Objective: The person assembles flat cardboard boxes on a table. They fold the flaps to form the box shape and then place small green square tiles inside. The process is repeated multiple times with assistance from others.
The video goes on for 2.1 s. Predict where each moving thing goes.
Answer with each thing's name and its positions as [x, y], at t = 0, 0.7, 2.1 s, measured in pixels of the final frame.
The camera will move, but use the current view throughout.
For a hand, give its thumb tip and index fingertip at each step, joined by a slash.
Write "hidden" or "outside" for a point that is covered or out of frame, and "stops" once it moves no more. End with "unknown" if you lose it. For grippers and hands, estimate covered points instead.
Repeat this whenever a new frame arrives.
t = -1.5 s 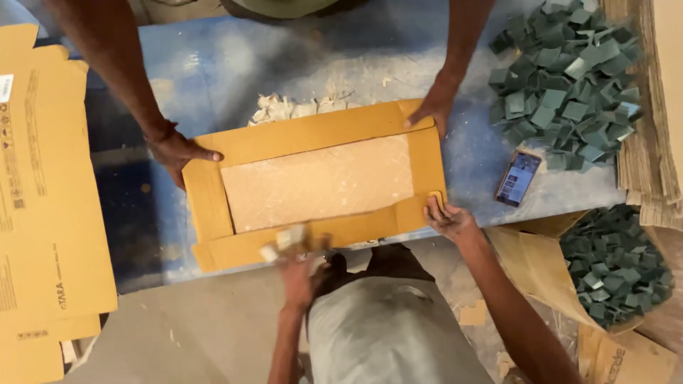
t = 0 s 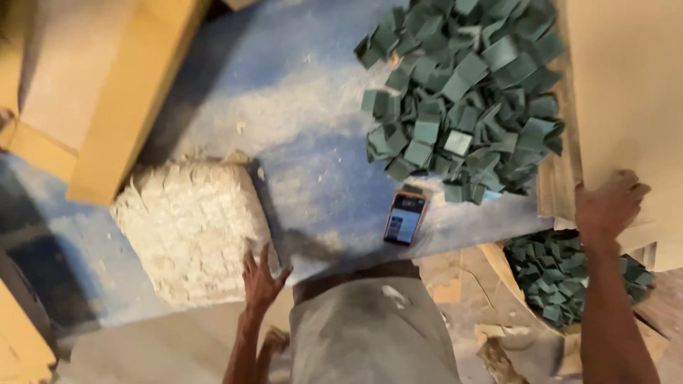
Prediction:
flat brown cardboard box blank: [632, 107] [671, 169] [121, 316]
left hand: [291, 271]/[265, 246] [329, 244]/[305, 199] [205, 324]/[212, 318]
right hand: [582, 191]/[622, 183] [653, 225]/[656, 230] [278, 322]/[273, 313]

